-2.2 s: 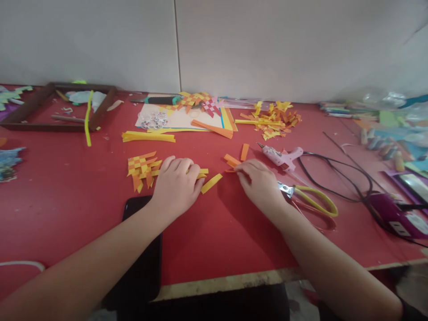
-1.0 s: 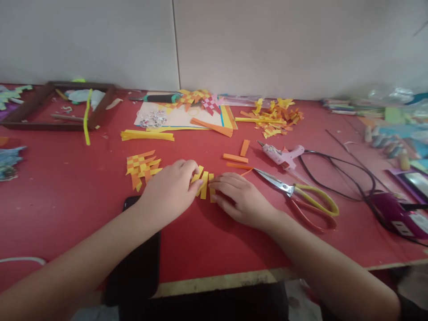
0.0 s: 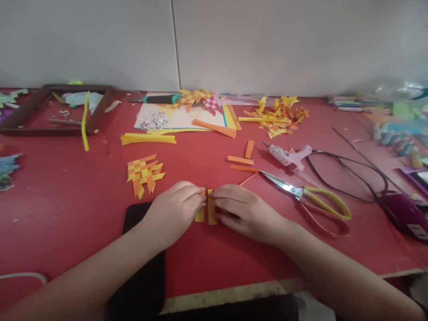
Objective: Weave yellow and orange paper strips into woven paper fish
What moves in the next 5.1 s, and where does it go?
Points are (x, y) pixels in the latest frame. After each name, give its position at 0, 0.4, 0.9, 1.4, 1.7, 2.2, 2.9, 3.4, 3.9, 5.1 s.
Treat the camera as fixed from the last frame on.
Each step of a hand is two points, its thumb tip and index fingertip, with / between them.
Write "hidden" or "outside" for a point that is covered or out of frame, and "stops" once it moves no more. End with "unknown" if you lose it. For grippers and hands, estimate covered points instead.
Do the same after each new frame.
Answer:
yellow paper strip: (200, 208) (202, 211) (203, 211) (203, 210) (203, 212) (203, 211) (203, 212) (205, 214) (207, 218) (204, 208)
yellow paper strip: (211, 207) (210, 209) (211, 211) (211, 210) (210, 206) (209, 198) stops
yellow paper strip: hidden hidden hidden (224, 215) (223, 218) (218, 205) (219, 216) (222, 210) stops
orange paper strip: (247, 170) (247, 170) (247, 170) (247, 170) (247, 170) (247, 170) (247, 170) (246, 172) (245, 174) (211, 215)
left hand: (205, 201)/(205, 200) (202, 205)/(207, 204) (203, 206)/(202, 204) (201, 206)/(201, 206) (200, 205)/(199, 209) (202, 204)/(204, 204) (202, 206)/(206, 205) (205, 206)/(210, 202) (207, 207)/(213, 200) (186, 200)/(191, 205)
right hand: (218, 212)/(211, 211) (217, 213)/(208, 211) (215, 205)/(208, 210) (216, 194)/(213, 196) (213, 197)/(215, 202) (218, 195)/(209, 184) (216, 196)/(208, 189) (234, 178)/(224, 174) (249, 178)/(239, 179) (307, 159)/(291, 151)

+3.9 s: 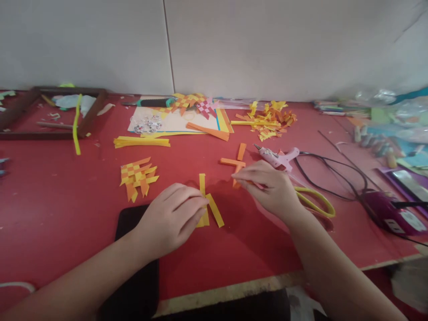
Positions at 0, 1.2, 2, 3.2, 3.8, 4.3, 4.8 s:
yellow paper strip: (201, 219) (198, 210) (198, 210) (197, 211) (198, 210) (196, 211) (197, 216)
orange paper strip: (237, 176) (204, 217) (198, 241) (194, 238) (193, 239) (198, 235) (202, 218)
pink hot glue gun: (279, 159) (279, 161) (319, 170) (231, 206) (233, 204) (272, 179) (279, 171)
left hand: (201, 208)/(206, 202) (180, 202)/(184, 207) (176, 218)/(180, 225) (175, 220)/(198, 207) (175, 220)/(196, 208) (177, 222)/(198, 204) (182, 202)/(193, 201)
right hand: (241, 179)/(231, 180) (295, 160)/(281, 153) (282, 173)/(278, 164) (237, 189)/(241, 196) (240, 186)/(238, 194) (289, 167)/(269, 167) (290, 158)/(276, 162)

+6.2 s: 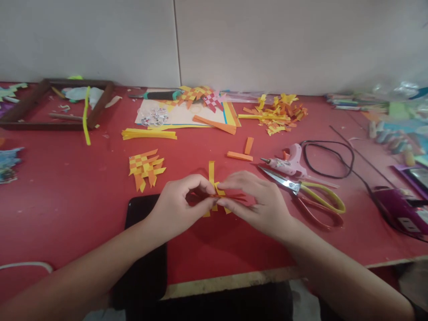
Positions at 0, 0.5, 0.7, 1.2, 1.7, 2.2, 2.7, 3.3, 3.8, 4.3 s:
yellow paper strip: (207, 212) (205, 199) (205, 200) (204, 200) (209, 194) (209, 198) (212, 205) (212, 207) (213, 209) (213, 211)
orange paper strip: (226, 197) (226, 186) (226, 186) (227, 183) (225, 182) (222, 186) (220, 190) (226, 193) (233, 196) (236, 196)
left hand: (217, 198)/(212, 198) (202, 194)/(197, 178) (203, 195)/(198, 184) (200, 197)/(198, 196) (215, 192)/(200, 190) (218, 197)/(217, 190) (219, 201)/(220, 194) (217, 197)/(217, 193) (217, 196)/(220, 192) (216, 196)/(221, 192)
right hand: (219, 201)/(218, 190) (229, 184)/(221, 183) (227, 186)/(219, 184) (226, 186)/(221, 178) (228, 183)/(223, 176) (222, 188)/(221, 185) (221, 191)/(226, 178) (221, 196)/(224, 182) stops

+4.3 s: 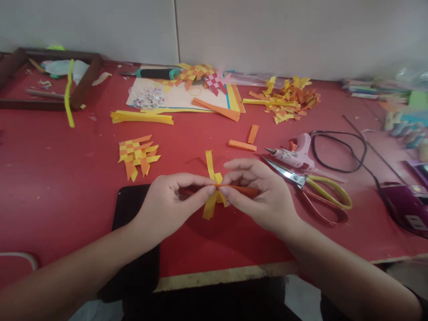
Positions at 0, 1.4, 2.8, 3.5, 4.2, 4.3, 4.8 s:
yellow paper strip: (211, 204) (212, 177) (211, 173) (226, 193) (222, 195) stops
orange paper strip: (237, 189) (209, 149) (200, 144) (225, 167) (229, 194) (245, 204) (239, 197)
left hand: (215, 188)/(221, 184) (204, 167)/(196, 164) (198, 163)/(185, 157) (217, 187)/(206, 167) (216, 199)/(208, 178) (212, 199)/(209, 185) (213, 200)/(210, 180)
right hand: (222, 188)/(224, 170) (223, 183)/(230, 168) (226, 176)/(238, 161) (222, 182)/(226, 181) (228, 198)/(233, 196) (227, 202)/(231, 190) (228, 197)/(225, 198)

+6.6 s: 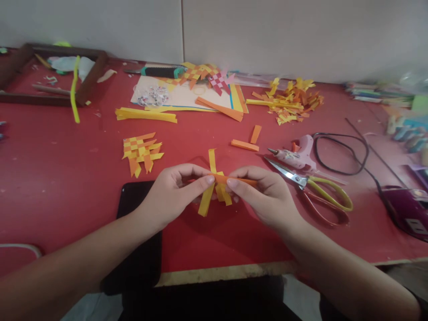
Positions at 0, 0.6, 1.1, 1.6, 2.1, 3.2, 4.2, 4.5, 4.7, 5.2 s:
yellow paper strip: (206, 199) (213, 197) (206, 197) (200, 199) (207, 194) (208, 197) (201, 179) (204, 188) (206, 190) (202, 189)
yellow paper strip: (214, 170) (214, 170) (214, 170) (214, 170) (214, 170) (214, 170) (214, 170) (215, 186) (214, 186) (243, 175)
orange paper strip: (234, 180) (234, 180) (229, 179) (229, 180) (232, 182) (234, 183) (213, 150) (220, 160) (221, 161) (219, 165)
left hand: (219, 179)/(214, 181) (220, 186)/(214, 175) (218, 183)/(215, 173) (215, 180)/(216, 170) (209, 178)/(215, 169) (216, 180)/(210, 175) (195, 153)/(189, 153) (203, 164)/(201, 163) (207, 171)/(204, 162) (208, 171)/(204, 163)
right hand: (226, 180)/(225, 186) (225, 180)/(229, 183) (224, 182)/(231, 183) (222, 183)/(228, 183) (226, 180)/(228, 176) (219, 181)/(222, 187) (225, 170)/(223, 168) (214, 175)/(212, 171) (216, 175)/(214, 177) (243, 162)/(248, 158)

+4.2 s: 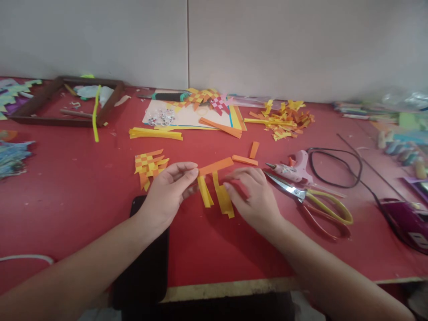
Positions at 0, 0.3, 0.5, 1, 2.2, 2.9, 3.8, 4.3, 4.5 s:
yellow paper strip: (205, 192) (209, 201) (210, 202) (207, 201) (198, 200) (208, 205) (229, 214) (228, 225) (232, 225)
yellow paper strip: (219, 192) (218, 198) (217, 198) (244, 189) (343, 192) (230, 195) (236, 198) (229, 209) (224, 210)
orange paper strip: (216, 166) (223, 175) (223, 175) (222, 179) (203, 178) (194, 182) (210, 204) (230, 191) (230, 190)
left hand: (200, 169)/(195, 168) (207, 179)/(205, 177) (211, 185)/(208, 176) (212, 185)/(208, 177) (207, 177)/(202, 173) (214, 183)/(208, 182) (196, 161)/(216, 185) (223, 205)/(217, 196) (224, 206)/(217, 195)
right hand: (227, 183)/(225, 182) (217, 188)/(215, 184) (219, 188)/(217, 190) (244, 176)/(248, 173) (275, 168)/(266, 182) (225, 191)/(222, 192) (225, 189)/(230, 168) (220, 195)/(226, 175) (218, 196)/(225, 175)

